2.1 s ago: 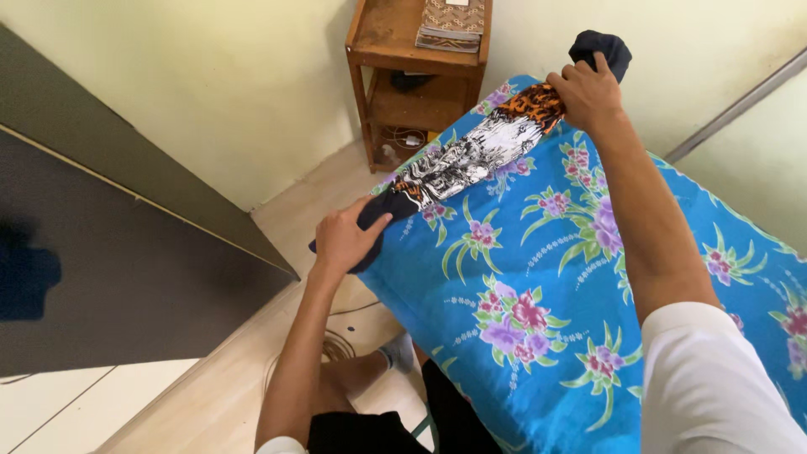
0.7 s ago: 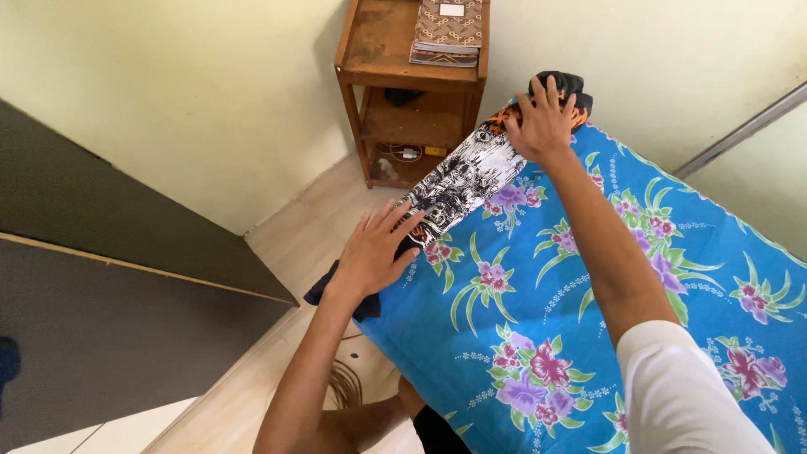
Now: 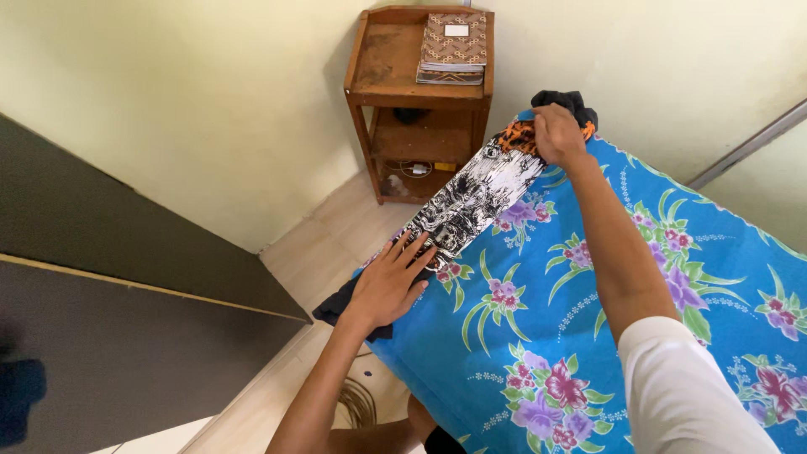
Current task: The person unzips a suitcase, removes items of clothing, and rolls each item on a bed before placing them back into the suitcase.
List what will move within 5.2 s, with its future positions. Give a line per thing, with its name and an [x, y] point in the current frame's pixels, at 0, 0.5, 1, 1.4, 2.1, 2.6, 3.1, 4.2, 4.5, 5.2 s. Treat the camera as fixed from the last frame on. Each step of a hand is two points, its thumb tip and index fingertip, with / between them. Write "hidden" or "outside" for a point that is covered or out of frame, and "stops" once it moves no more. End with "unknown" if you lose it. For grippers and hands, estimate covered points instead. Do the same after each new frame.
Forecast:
black shirt with white and orange print: [477, 197] [476, 198] [470, 198] [467, 197] [459, 202] [467, 205] stops
left hand: [426, 284]/[433, 248] [425, 284]/[433, 249] [414, 298]/[405, 241] [361, 295]/[372, 255] [361, 316]/[369, 275] [385, 325]/[361, 278] [392, 344]/[354, 297] outside outside/[472, 451] outside
right hand: [533, 123]/[534, 115] [552, 114]/[558, 105] [530, 111]/[551, 91] [542, 135]/[544, 125] [485, 187]/[495, 168] [490, 191]/[503, 175] [457, 260]/[462, 228] outside outside outside

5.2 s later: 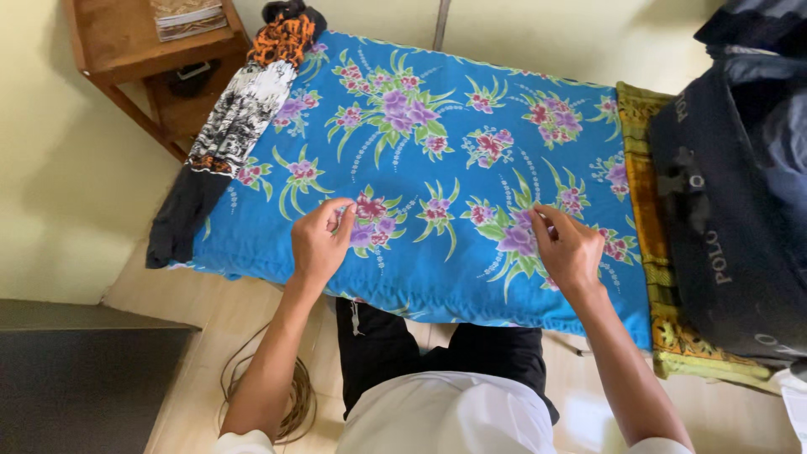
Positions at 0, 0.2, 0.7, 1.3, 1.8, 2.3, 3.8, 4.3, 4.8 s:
dark grey garment: [788, 132] [788, 132] [788, 132] [788, 132] [788, 132] [788, 132] outside [741, 71] [719, 124]
left hand: [354, 209]/[347, 203] [387, 208]/[382, 202] [421, 214]/[408, 217] [482, 196]/[481, 190] [652, 174]/[657, 157] outside outside outside [713, 107]/[766, 41]
right hand: [533, 214]/[539, 208] [569, 225]/[576, 220] [604, 243]/[613, 235] [671, 253]/[681, 243] outside outside outside outside outside

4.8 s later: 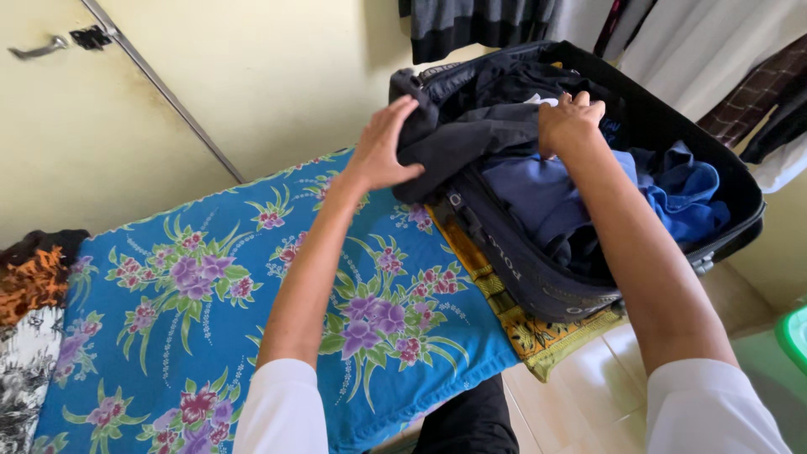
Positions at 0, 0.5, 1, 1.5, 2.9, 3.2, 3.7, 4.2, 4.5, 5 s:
dark grey garment: [467, 136] [456, 139] [450, 164] [405, 178] [201, 282] [222, 303] [217, 322] [209, 303] [154, 281] [121, 277]
left hand: [416, 158]/[409, 97] [433, 195]/[422, 116] [414, 198]/[407, 189] [335, 240]/[330, 187] [116, 264]/[119, 243] [160, 310]/[158, 284] [167, 342]/[171, 324] [132, 324]/[90, 312] [171, 299]/[173, 277] [89, 338]/[111, 317]
right hand: [541, 159]/[546, 116] [499, 156]/[484, 105] [504, 154]/[494, 140] [491, 124]/[491, 126] [314, 311]/[308, 285] [270, 299]/[300, 283] [165, 272]/[176, 289] [133, 245]/[137, 242] [87, 203]/[88, 212] [135, 180]/[145, 175]

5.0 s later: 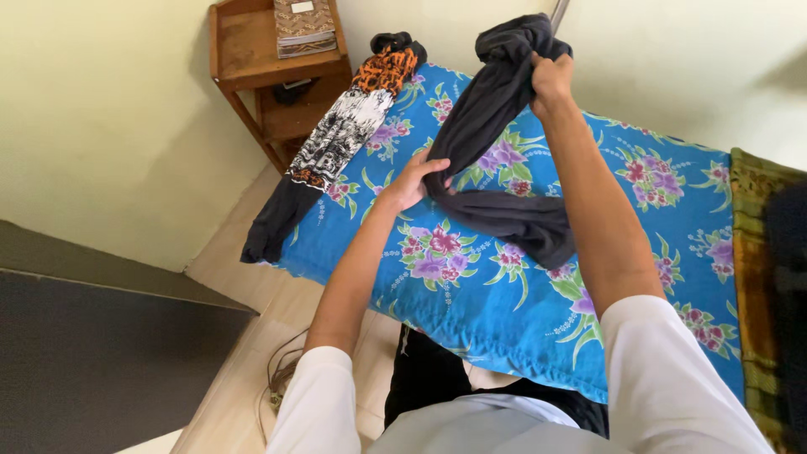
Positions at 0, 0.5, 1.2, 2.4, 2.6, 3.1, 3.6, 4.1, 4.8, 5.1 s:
dark grey garment: [477, 124] [470, 144] [461, 188] [401, 158] [375, 140] [352, 121] [342, 123] [353, 135] [334, 143] [334, 126]
left hand: [444, 155]/[453, 149] [388, 235]/[396, 178] [373, 276]/[383, 233] [277, 262]/[282, 227] [257, 226]/[254, 192] [256, 186]/[246, 146] [281, 191]/[259, 155] [289, 203]/[260, 161] [288, 206]/[261, 167] [282, 219]/[242, 173]
right hand: [533, 51]/[539, 52] [558, 83]/[571, 78] [548, 124]/[555, 123] [482, 82]/[492, 71] [452, 58]/[460, 51] [403, 11]/[412, 5] [378, 20]/[405, 8] [359, 58]/[375, 28] [322, 82]/[321, 64] [271, 184]/[255, 168]

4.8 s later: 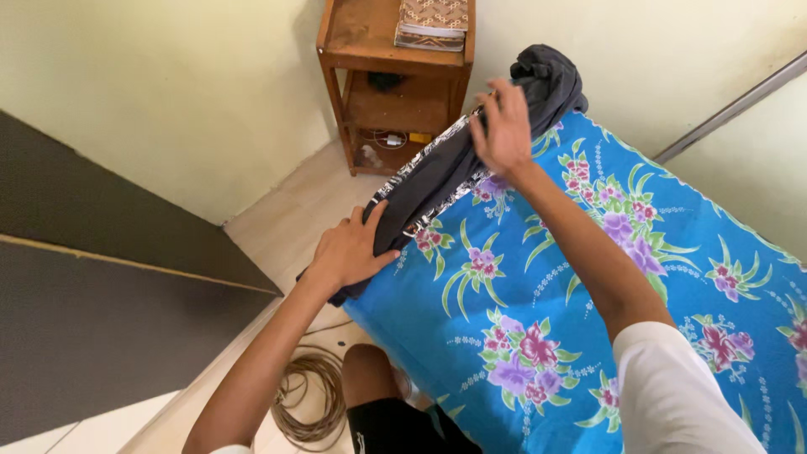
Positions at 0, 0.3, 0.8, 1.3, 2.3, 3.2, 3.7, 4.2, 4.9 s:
dark grey garment: [444, 170] [456, 159] [448, 158] [448, 160] [442, 179] stops
left hand: [397, 257]/[380, 201] [387, 270]/[361, 208] [334, 271]/[330, 255] [327, 284]/[315, 264] [420, 401]/[410, 401] [543, 441]/[542, 430] outside outside outside
right hand: [474, 121]/[481, 101] [386, 227]/[376, 205] [383, 222]/[376, 206] [375, 258]/[368, 252] [514, 397]/[517, 387] outside outside outside outside

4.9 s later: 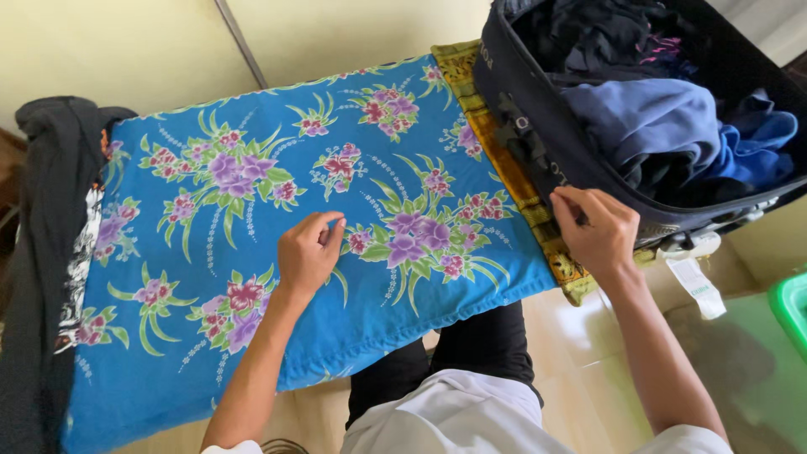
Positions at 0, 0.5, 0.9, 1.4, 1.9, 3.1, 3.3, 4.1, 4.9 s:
black shirt with pink and blue print: [618, 40] [618, 40] [618, 40] [618, 40] [612, 12] [606, 0] outside [473, 8] [340, 99]
left hand: [344, 223]/[339, 216] [426, 117]/[423, 111] [567, 10]/[562, 2] [598, 7]/outside outside [579, 1]/outside outside [405, 31]/[403, 11] [222, 118]/[215, 83]
right hand: [556, 193]/[561, 189] [705, 117]/[708, 117] [746, 23]/[757, 15] [685, 21]/[697, 2] [655, 38]/[668, 34] [672, 23]/outside [672, 19]/[699, 8] [563, 15]/outside [456, 29]/[449, 17]

